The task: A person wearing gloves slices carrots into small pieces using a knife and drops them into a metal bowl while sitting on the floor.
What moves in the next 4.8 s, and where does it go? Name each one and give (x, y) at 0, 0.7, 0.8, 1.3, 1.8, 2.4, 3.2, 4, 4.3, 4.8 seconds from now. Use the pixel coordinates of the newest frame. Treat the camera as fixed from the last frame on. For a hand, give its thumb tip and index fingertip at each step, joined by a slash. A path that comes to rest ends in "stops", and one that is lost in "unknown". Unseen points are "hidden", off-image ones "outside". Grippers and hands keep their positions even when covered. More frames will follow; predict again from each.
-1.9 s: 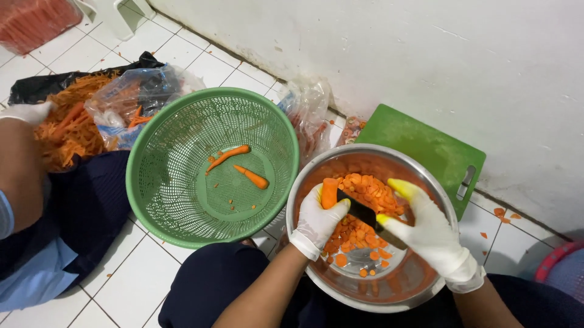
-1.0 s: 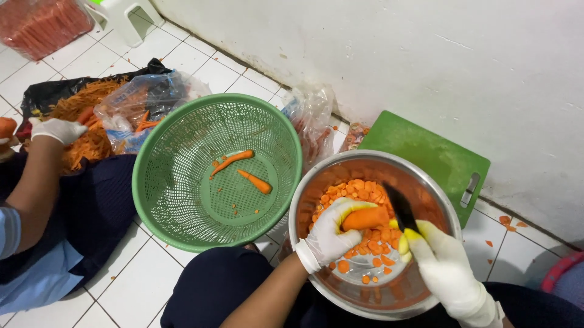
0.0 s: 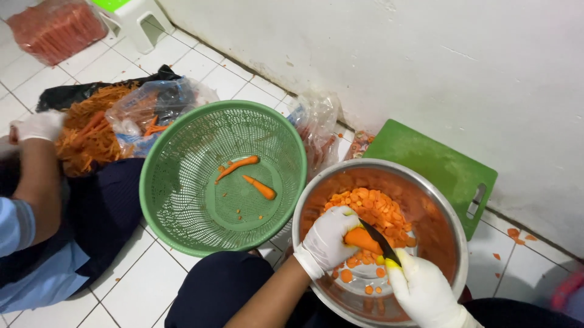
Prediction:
dark-bladed kitchen knife: (390, 254) (385, 242) (377, 240) (365, 235) (365, 237) (361, 239) (379, 226) (404, 246) (395, 251) (390, 243)
thick peeled carrot: (364, 240) (358, 223) (357, 225) (354, 226) (357, 231) (360, 235) (382, 233) (353, 232) (353, 231) (358, 237)
left hand: (357, 243)/(360, 234) (363, 237)/(360, 194) (369, 238)/(363, 198) (361, 223)/(360, 213) (361, 223)/(361, 214) (355, 217)/(358, 214) (379, 250)/(376, 227) (354, 253)/(347, 232) (354, 250)/(347, 233) (361, 255)/(355, 234)
right hand: (393, 272)/(390, 263) (387, 258)/(390, 243) (384, 259)/(386, 242) (370, 251)/(373, 243) (369, 254)/(371, 246) (363, 251)/(372, 257) (387, 256)/(385, 270) (410, 232)/(387, 211) (395, 233)/(375, 217) (389, 228)/(372, 221)

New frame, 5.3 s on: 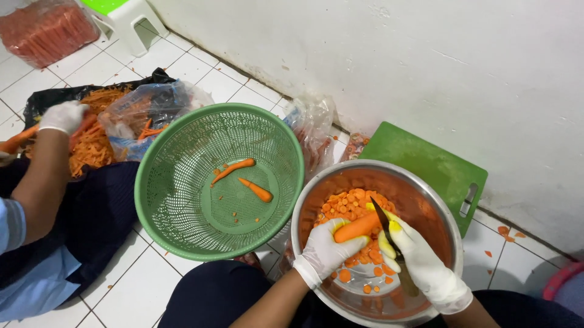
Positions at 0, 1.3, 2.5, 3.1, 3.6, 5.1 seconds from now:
thick peeled carrot: (358, 228) (365, 225) (364, 224) (362, 224) (367, 230) (370, 227)
left hand: (360, 244)/(352, 229) (369, 241)/(361, 226) (372, 239)/(360, 225) (370, 238)/(359, 225) (376, 245)/(367, 231) (370, 243)/(359, 225)
right hand: (393, 225)/(372, 216) (400, 223)/(382, 228) (395, 226)/(378, 216) (396, 220)/(382, 236) (392, 217)/(370, 220) (393, 215)/(381, 217)

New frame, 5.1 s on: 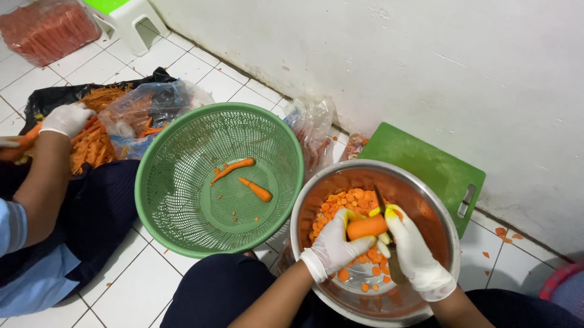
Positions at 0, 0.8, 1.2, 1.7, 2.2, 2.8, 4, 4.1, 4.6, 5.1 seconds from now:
dark-bladed kitchen knife: (387, 232) (388, 234) (377, 228) (374, 239) (374, 237) (397, 224) (386, 230) (387, 228) (385, 231) (384, 233)
thick peeled carrot: (367, 227) (367, 226) (345, 216) (340, 224) (338, 222) (347, 213) (368, 227) (370, 229) (361, 216) (357, 212)
left hand: (367, 242)/(357, 224) (369, 242)/(362, 221) (355, 221)/(349, 210) (348, 220)/(344, 215) (347, 217)/(344, 214) (348, 222)/(347, 207) (369, 240)/(360, 217) (372, 244)/(364, 219) (364, 232)/(355, 208) (360, 227)/(350, 207)
right hand: (390, 214)/(378, 217) (389, 218)/(378, 216) (378, 225)/(374, 215) (378, 224)/(377, 207) (380, 237)/(380, 214) (392, 240)/(377, 228) (389, 219)/(377, 215) (391, 216)/(376, 221) (387, 219)/(372, 212) (386, 218)/(372, 228)

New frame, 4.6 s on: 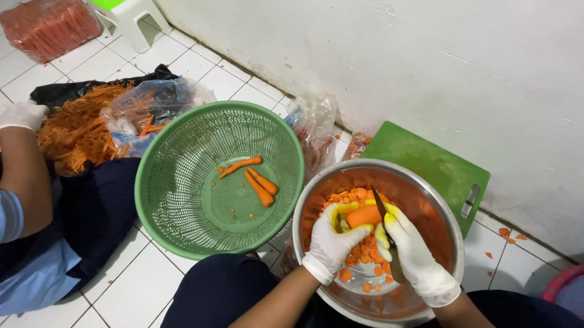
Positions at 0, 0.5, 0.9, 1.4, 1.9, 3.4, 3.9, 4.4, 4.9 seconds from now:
thick peeled carrot: (364, 217) (360, 213) (369, 224) (362, 215) (360, 213) (366, 223) (360, 217) (342, 213) (326, 224)
left hand: (366, 233)/(357, 209) (363, 227)/(353, 207) (373, 239)/(364, 217) (366, 229)/(357, 209) (364, 229)/(354, 208) (369, 238)/(364, 216) (355, 228)/(360, 209) (340, 233)/(347, 205) (326, 220)/(325, 212)
right hand: (390, 220)/(375, 213) (389, 219)/(375, 229) (388, 214)/(373, 216) (388, 221)/(372, 209) (388, 220)/(380, 244) (383, 218)/(369, 223) (392, 215)/(375, 226) (397, 255)/(388, 219) (392, 248)/(389, 221)

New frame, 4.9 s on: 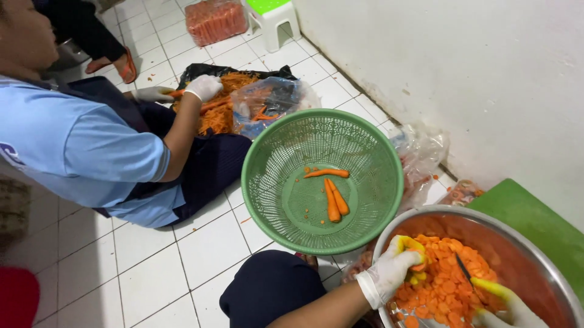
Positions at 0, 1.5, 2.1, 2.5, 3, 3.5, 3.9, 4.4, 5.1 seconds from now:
dark-bladed kitchen knife: (475, 289) (529, 321) (459, 311) (452, 310) (456, 309) (452, 305) (452, 302) (447, 296) (457, 304)
thick peeled carrot: (415, 261) (447, 275) (450, 278) (452, 280) (454, 283) (451, 279) (445, 278) (437, 273) (433, 274)
left hand: (417, 257)/(417, 248) (453, 287)/(468, 265) (431, 250)/(466, 275) (467, 316)/(467, 274) (473, 308)/(472, 280) (473, 308)/(468, 277) (459, 300)/(461, 288) (452, 290)/(449, 279) (450, 289)/(453, 283)
right hand: (481, 319)/(484, 288) (540, 312)/(515, 293) (470, 323)/(463, 289) (465, 327)/(461, 296) (461, 323)/(459, 290) (463, 325)/(468, 288) (451, 317)/(458, 283) (443, 304)/(444, 274) (466, 295)/(450, 288)

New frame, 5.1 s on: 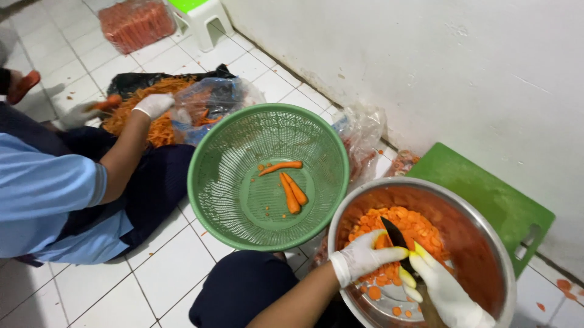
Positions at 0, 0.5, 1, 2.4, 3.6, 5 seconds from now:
dark-bladed kitchen knife: (410, 266) (434, 266) (416, 268) (341, 196) (391, 262) (396, 269)
thick peeled carrot: (384, 244) (384, 241) (396, 247) (311, 208) (386, 240) (392, 239)
left hand: (399, 254)/(402, 248) (385, 246)/(392, 232) (392, 252)/(394, 237) (310, 209)/(306, 200) (373, 233)/(381, 233) (380, 224)/(382, 225)
right hand: (415, 256)/(402, 253) (441, 246)/(428, 267) (422, 280)/(416, 240) (322, 173)/(322, 165) (390, 275)/(394, 232) (396, 277)/(401, 235)

